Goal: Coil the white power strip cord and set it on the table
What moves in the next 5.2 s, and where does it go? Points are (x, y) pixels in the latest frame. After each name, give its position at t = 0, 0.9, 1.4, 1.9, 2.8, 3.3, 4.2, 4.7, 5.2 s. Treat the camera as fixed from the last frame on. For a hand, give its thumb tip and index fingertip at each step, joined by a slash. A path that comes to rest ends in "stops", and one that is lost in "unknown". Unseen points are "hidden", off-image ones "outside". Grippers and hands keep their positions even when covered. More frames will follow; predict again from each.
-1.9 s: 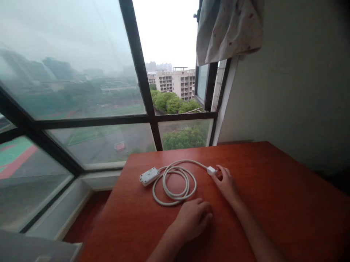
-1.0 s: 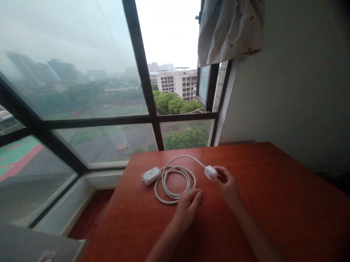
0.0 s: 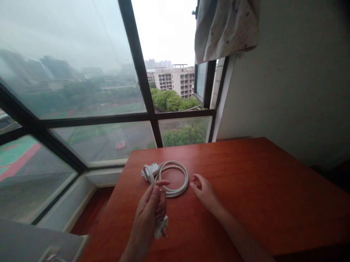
white power strip with cord: (166, 182) (172, 182) (174, 187) (176, 190) (174, 189) (159, 187) (159, 190) (152, 190) (144, 197)
left hand: (160, 187)/(167, 183) (190, 204)/(195, 203) (201, 217)/(206, 216) (205, 226)/(207, 224) (198, 218)/(200, 217) (152, 219)/(154, 233) (153, 193)/(156, 199) (151, 210)/(153, 207) (118, 209)/(121, 218)
right hand: (192, 183)/(192, 176) (197, 188)/(192, 191) (206, 202)/(199, 202) (208, 209)/(203, 210) (203, 190)/(197, 194) (178, 188)/(176, 188) (161, 230)/(156, 233) (148, 233)/(144, 233) (161, 207)/(159, 199)

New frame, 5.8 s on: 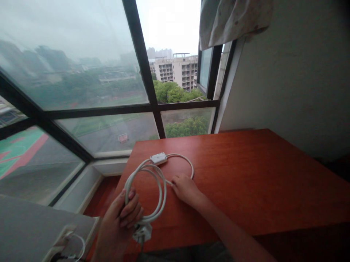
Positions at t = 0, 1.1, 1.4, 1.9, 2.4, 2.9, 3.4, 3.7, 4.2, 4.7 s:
white power strip with cord: (155, 183) (188, 175) (191, 175) (193, 176) (192, 175) (192, 175) (193, 176) (188, 167) (164, 171) (165, 171)
left hand: (129, 191)/(131, 201) (194, 205)/(196, 208) (199, 208)/(199, 211) (195, 210)/(197, 213) (192, 207)/(194, 212) (192, 205)/(193, 210) (196, 209)/(194, 214) (182, 197)/(180, 205) (143, 182)/(145, 193) (146, 173)/(150, 182)
right hand: (174, 183)/(172, 183) (201, 192)/(199, 195) (206, 196)/(205, 199) (211, 194)/(209, 196) (211, 193)/(210, 195) (212, 192)/(210, 194) (213, 185)/(210, 186) (202, 168)/(197, 170) (208, 163)/(208, 161) (212, 149)/(210, 148)

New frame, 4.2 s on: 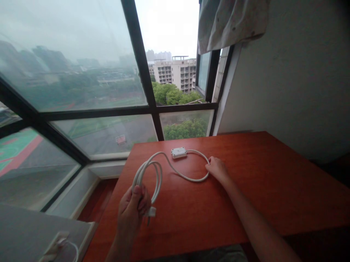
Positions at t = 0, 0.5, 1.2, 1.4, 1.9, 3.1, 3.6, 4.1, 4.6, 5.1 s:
white power strip with cord: (162, 175) (163, 175) (189, 174) (190, 180) (188, 185) (178, 189) (180, 188) (174, 187) (170, 188) (167, 190)
left hand: (140, 186)/(143, 197) (144, 177)/(147, 187) (174, 172)/(179, 180) (175, 175)/(177, 180) (171, 180)/(168, 182) (160, 189)/(161, 192) (161, 185)/(164, 194) (150, 182)/(150, 188) (147, 182)/(146, 186) (147, 183)/(147, 184)
right hand: (207, 165)/(207, 163) (210, 152)/(209, 152) (189, 151)/(188, 156) (187, 157)/(188, 157) (189, 157)/(191, 168) (191, 157)/(192, 162) (201, 144)/(202, 149) (192, 162)/(192, 167) (187, 174)/(184, 172) (185, 177)/(184, 176)

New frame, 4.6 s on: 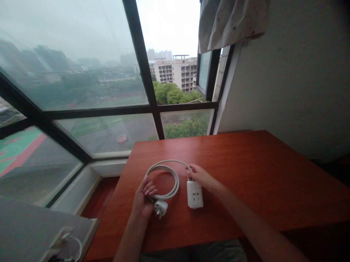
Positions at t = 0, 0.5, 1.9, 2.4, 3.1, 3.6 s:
white power strip with cord: (171, 186) (168, 187) (165, 186) (164, 186) (210, 166) (224, 161)
left hand: (148, 179)/(147, 183) (148, 181)/(148, 182) (156, 181)/(150, 173) (152, 189)/(149, 186) unknown
right hand: (187, 172)/(184, 170) (185, 175)/(184, 174) (180, 181)/(178, 180) (174, 179)/(178, 175) (217, 158)/(218, 156) (232, 151)/(235, 149)

